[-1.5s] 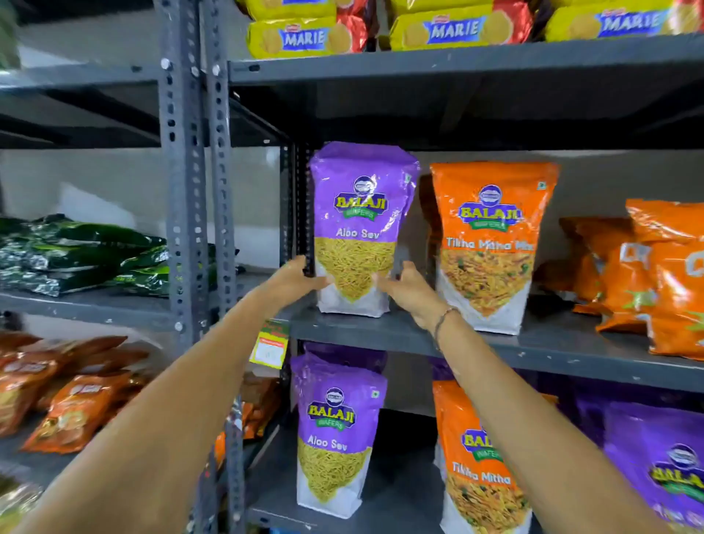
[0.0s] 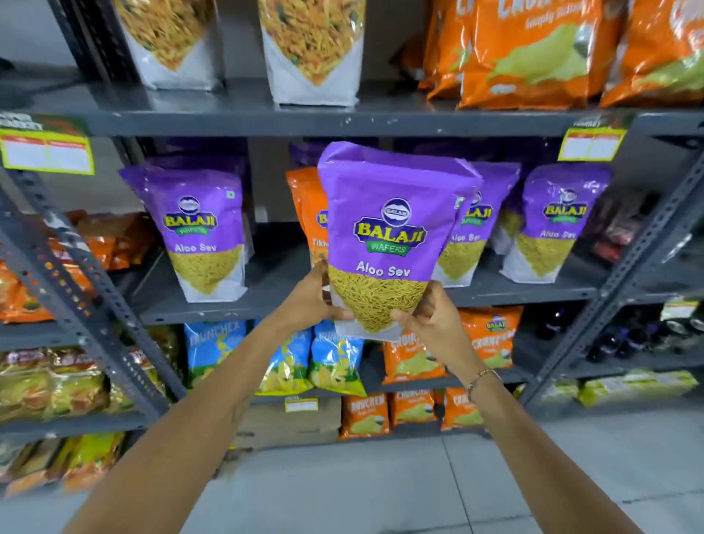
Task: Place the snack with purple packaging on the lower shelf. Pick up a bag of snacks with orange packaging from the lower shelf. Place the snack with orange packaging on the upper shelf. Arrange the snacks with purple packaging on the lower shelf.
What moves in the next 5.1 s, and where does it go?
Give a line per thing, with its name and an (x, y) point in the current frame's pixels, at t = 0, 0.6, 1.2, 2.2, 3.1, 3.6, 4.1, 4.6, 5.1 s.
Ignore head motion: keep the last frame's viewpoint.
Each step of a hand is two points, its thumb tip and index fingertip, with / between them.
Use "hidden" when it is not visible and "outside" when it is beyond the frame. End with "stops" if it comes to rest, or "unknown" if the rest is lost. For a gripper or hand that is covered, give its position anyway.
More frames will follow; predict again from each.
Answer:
purple Balaji Aloo Sev bag: (387, 239) (447, 233) (414, 223) (405, 208) stops
orange Balaji Tikha Mitha Mix bag: (312, 220) (312, 220) (312, 220) (325, 240) outside outside outside outside outside
left hand: (352, 318)/(342, 270) (390, 288)/(378, 279) (309, 278)/(297, 268) (314, 294)/(304, 274) (98, 36)/(87, 13) (122, 61)/(119, 46) (136, 64)/(134, 54) (118, 51)/(93, 37) (334, 227)/(336, 209)
right hand: (390, 316)/(407, 285) (427, 289)/(441, 292) (395, 271)/(423, 273) (337, 297)/(350, 276) (155, 40)/(172, 23) (166, 66)/(194, 69) (181, 67)/(201, 67) (192, 63)/(214, 58) (346, 267)/(344, 264)

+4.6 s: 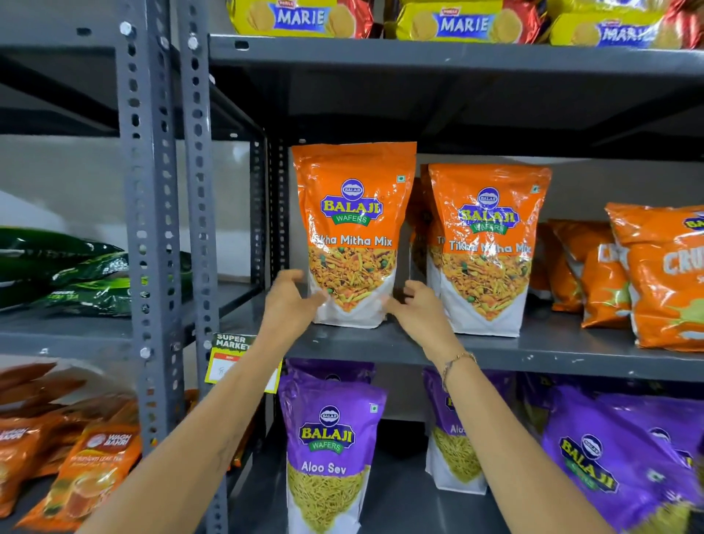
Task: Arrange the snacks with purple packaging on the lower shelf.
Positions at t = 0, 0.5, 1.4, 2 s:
purple Balaji Aloo Sev bag: (603, 465) (603, 465) (558, 471) (494, 448)
orange Balaji Tikha Mitha Mix bag: (353, 233) (359, 253) stops
left hand: (328, 290)/(306, 277) (523, 481)/(515, 450) outside/(524, 493) (492, 520)/(455, 480)
right hand: (382, 299)/(392, 291) outside outside/(584, 519) (511, 526)/(510, 490)

